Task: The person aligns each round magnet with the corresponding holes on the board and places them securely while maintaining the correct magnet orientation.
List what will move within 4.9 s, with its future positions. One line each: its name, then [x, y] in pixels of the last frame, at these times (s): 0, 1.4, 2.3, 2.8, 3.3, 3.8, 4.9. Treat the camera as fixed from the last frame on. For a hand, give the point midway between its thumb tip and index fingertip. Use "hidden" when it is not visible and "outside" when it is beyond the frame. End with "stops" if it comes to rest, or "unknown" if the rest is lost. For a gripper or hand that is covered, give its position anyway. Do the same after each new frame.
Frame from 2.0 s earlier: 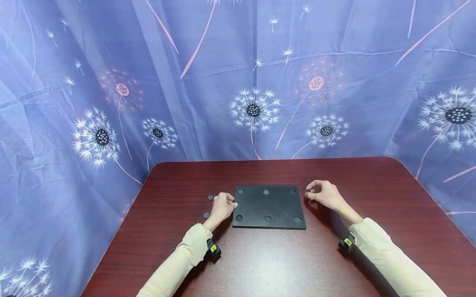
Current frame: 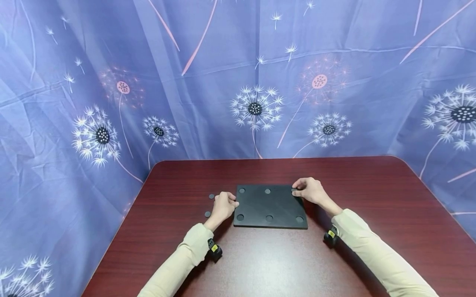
left hand: [240, 202] [240, 202] [240, 202] [240, 202] [238, 199] [227, 196] [227, 209]
right hand: [296, 191] [302, 190] [305, 203] stops

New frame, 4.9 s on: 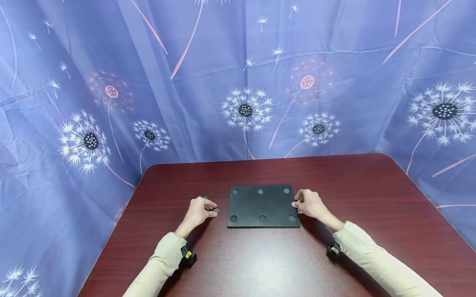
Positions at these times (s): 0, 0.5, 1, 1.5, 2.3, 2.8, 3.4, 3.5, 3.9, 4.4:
round dark gray magnet: [216, 210] [216, 211] [220, 211] [230, 215] [236, 217] stops
left hand: [220, 211] [220, 211] [224, 212] [233, 216] [240, 218] [242, 219] [241, 220] [241, 220] [241, 219] [237, 218]

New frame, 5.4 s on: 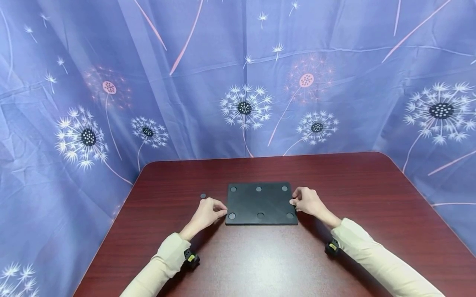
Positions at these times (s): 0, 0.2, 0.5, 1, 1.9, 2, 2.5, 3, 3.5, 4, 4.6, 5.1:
round dark gray magnet: [199, 214] [199, 214] [199, 214] [199, 214] [199, 214] [199, 214] [197, 215] [197, 213] [200, 203] [212, 205] [224, 210] [232, 211]
left hand: [229, 211] [225, 208] [219, 207] [210, 210] [206, 215] [205, 214] [201, 216] [201, 214] [204, 204] [215, 206] [228, 212] [236, 213]

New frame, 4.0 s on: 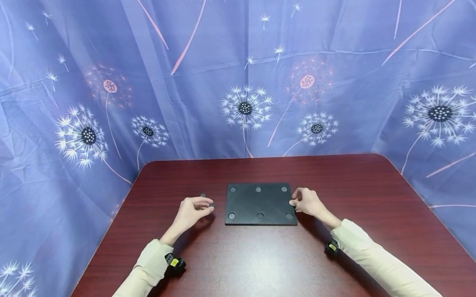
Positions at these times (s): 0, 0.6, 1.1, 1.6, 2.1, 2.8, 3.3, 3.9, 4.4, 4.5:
round dark gray magnet: [212, 205] [224, 210] [232, 212] [241, 212] [249, 212] [257, 215] stops
left hand: [215, 206] [228, 212] [237, 213] [246, 213] [253, 213] [261, 216] [264, 218] [264, 216] [260, 215] [257, 212]

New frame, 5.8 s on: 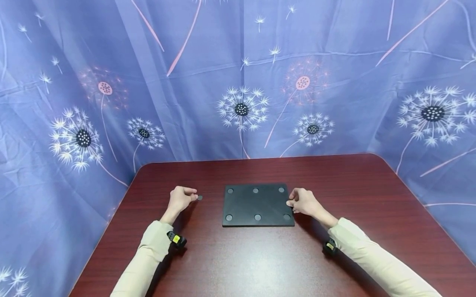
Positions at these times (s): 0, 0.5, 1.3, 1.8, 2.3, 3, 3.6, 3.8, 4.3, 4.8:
round dark gray magnet: [199, 198] [200, 197] [200, 197] [200, 196] [200, 191] [211, 190] [230, 197] [238, 200] [249, 204] [262, 208]
left hand: [199, 194] [203, 198] [202, 197] [203, 197] [203, 192] [214, 191] [233, 198] [241, 201] [252, 206] [265, 209]

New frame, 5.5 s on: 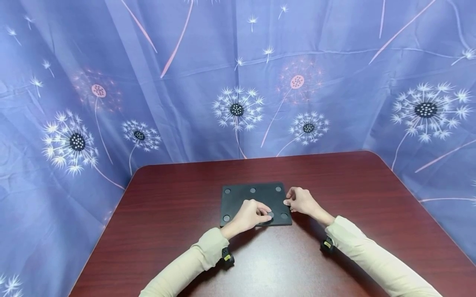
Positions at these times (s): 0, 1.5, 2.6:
round dark gray magnet: [271, 214] [285, 216] [284, 216]
left hand: [274, 215] [288, 215] [257, 202]

